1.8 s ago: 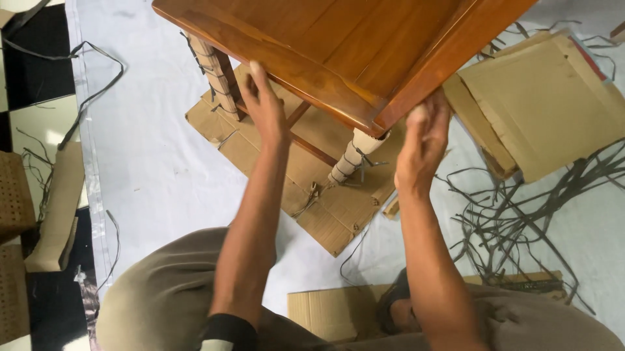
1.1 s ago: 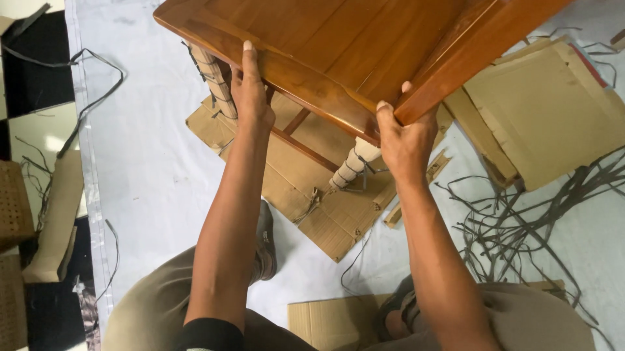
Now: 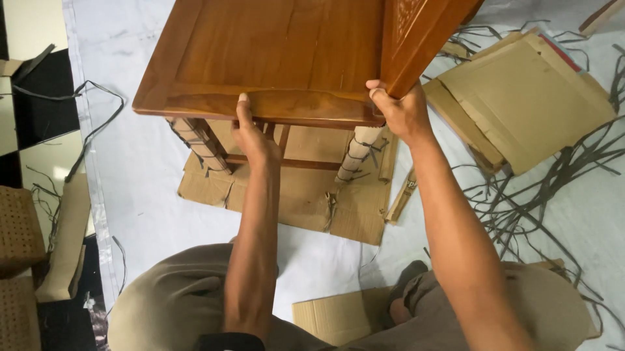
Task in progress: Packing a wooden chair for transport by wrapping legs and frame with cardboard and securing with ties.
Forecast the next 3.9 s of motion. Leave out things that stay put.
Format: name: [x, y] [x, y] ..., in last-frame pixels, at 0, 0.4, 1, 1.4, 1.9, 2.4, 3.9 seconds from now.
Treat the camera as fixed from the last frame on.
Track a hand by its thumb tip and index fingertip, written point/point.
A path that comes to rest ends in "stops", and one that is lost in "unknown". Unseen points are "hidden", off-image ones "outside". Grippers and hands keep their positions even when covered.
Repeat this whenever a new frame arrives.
wooden chair: [288, 63] [297, 79] [298, 97] stops
folded cardboard strip: [402, 198] [402, 198] [402, 198] [417, 187] [399, 198] [339, 246] [301, 179]
left hand: [246, 89]/[241, 106] [274, 115]/[261, 141] [341, 170]/[342, 173] [369, 222]/[368, 221] [365, 218]/[362, 216] [350, 216]/[341, 214] [277, 171]/[286, 181]
right hand: [370, 92]/[377, 82] [394, 95]/[396, 77] [426, 143]/[421, 154] [405, 227]/[407, 222] [374, 236]/[384, 229] [346, 293]/[343, 287] [335, 186]/[327, 171]

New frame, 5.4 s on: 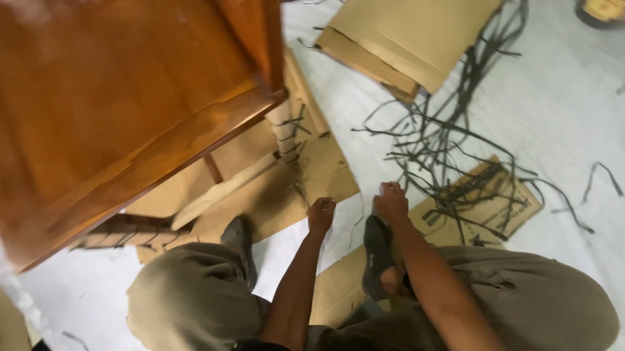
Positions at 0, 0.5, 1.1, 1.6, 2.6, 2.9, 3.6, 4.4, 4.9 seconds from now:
black tie strip: hidden hidden [402, 186] [394, 180] [296, 196] [282, 192] [293, 183] [280, 178] [280, 176]
left hand: [334, 203]/[331, 200] [338, 208]/[335, 206] [328, 209]/[327, 204] [314, 207]/[312, 204] [275, 175]/[275, 178] [269, 172]/[267, 172] [266, 165]/[257, 149] [273, 162]/[268, 151] [262, 159]/[259, 153]
right hand: [377, 198]/[381, 190] [402, 195]/[405, 190] [396, 204]/[400, 194] [382, 199]/[387, 188] [296, 199]/[298, 193] [279, 194]/[281, 187] [290, 181]/[291, 182] [277, 164]/[279, 166] [279, 165]/[277, 166]

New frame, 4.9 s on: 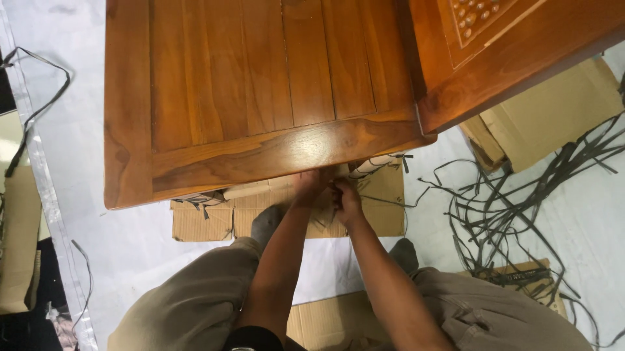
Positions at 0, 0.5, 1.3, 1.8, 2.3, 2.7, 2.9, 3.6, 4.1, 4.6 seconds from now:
black tie strip: [334, 193] [337, 184] [337, 170] [336, 170] [337, 177] [335, 177] [336, 178] [342, 174] stops
left hand: [324, 169]/[324, 163] [332, 165]/[328, 162] [338, 170]/[331, 172] [336, 170]/[328, 174] [336, 166]/[332, 167] [335, 173]/[335, 167] [335, 173]/[336, 167] [336, 177]/[336, 170] [340, 173]/[337, 168] [343, 181]/[336, 170]
right hand: [337, 182]/[334, 182] [342, 182]/[341, 183] [340, 159]/[337, 165] [347, 163]/[345, 161] [344, 186]/[344, 179] [338, 193]/[337, 179] [342, 187]/[339, 181] [346, 177]/[347, 172] [341, 177]/[342, 173] [346, 175]/[346, 170]

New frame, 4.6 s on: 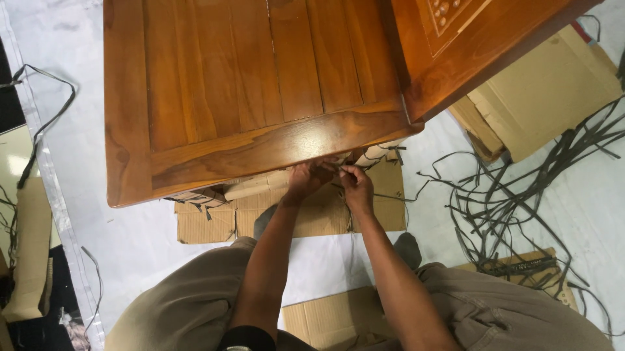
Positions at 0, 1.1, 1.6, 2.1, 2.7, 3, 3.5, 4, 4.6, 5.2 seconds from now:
left hand: [339, 179]/[332, 168] [330, 161]/[326, 163] [317, 161]/[319, 160] [318, 158]/[318, 158] [334, 162]/[331, 163] [335, 163]/[331, 167] [338, 168]/[334, 167] [336, 167]/[326, 167] stops
right hand: [342, 172]/[342, 168] [345, 175]/[347, 172] [343, 181]/[344, 181] [343, 182]/[345, 183] [342, 171]/[343, 170] [331, 174]/[334, 167] [336, 171]/[340, 169] [340, 170]/[342, 166] [338, 172]/[337, 166] [336, 172]/[336, 168]

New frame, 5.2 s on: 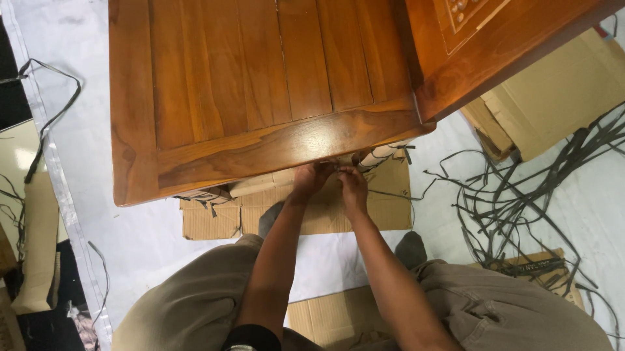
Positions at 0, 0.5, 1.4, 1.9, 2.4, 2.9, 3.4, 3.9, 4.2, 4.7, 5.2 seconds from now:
black tie strip: [385, 194] [385, 194] [385, 194] [385, 194] [385, 194] [385, 194] [391, 184] [373, 217] [338, 229] [328, 236] [305, 196]
left hand: [340, 168]/[332, 167] [340, 170]/[333, 168] [336, 163]/[329, 161] [331, 157]/[332, 152] [327, 190]/[329, 169] [333, 214]/[339, 209] [331, 215]/[336, 212] [334, 209]/[336, 205] [332, 201]/[330, 200] [332, 209]/[328, 208] [291, 162]/[293, 158]
right hand: [340, 173]/[341, 169] [340, 171]/[343, 172] [341, 182]/[345, 180] [342, 195]/[343, 189] [358, 199]/[359, 195] [376, 199]/[377, 186] [383, 192]/[386, 179] [363, 212]/[356, 196] [339, 217]/[335, 216] [322, 199]/[325, 196] [317, 186]/[317, 185]

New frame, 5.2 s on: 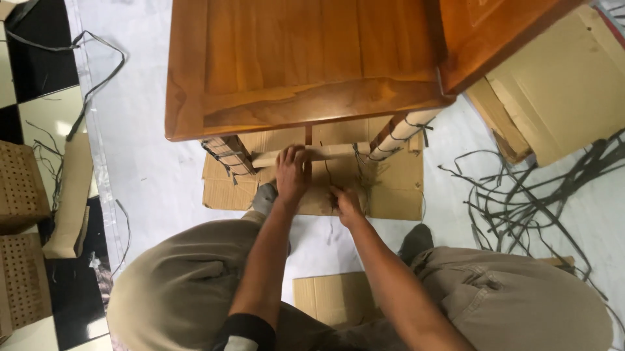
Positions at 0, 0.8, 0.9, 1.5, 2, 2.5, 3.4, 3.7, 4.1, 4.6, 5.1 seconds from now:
black tie strip: [330, 183] [327, 172] [327, 171] [329, 169] [327, 163] [323, 147] [322, 138] [319, 134] [318, 132] [321, 128] [326, 131]
left hand: [309, 159]/[311, 155] [327, 167]/[329, 157] [326, 160]/[332, 147] [334, 153]/[321, 155] [329, 155]/[321, 147] [328, 150]/[321, 153] [326, 156]/[327, 156] [328, 155]/[327, 155] stops
right hand: [330, 187]/[330, 186] [330, 173]/[330, 175] [330, 172]/[330, 175] [331, 171]/[331, 173] [332, 170]/[331, 170] [333, 167]/[333, 169] [331, 161]/[333, 170] [331, 155]/[335, 166] [330, 153]/[336, 161] [337, 143]/[337, 148] [337, 137]/[336, 147]

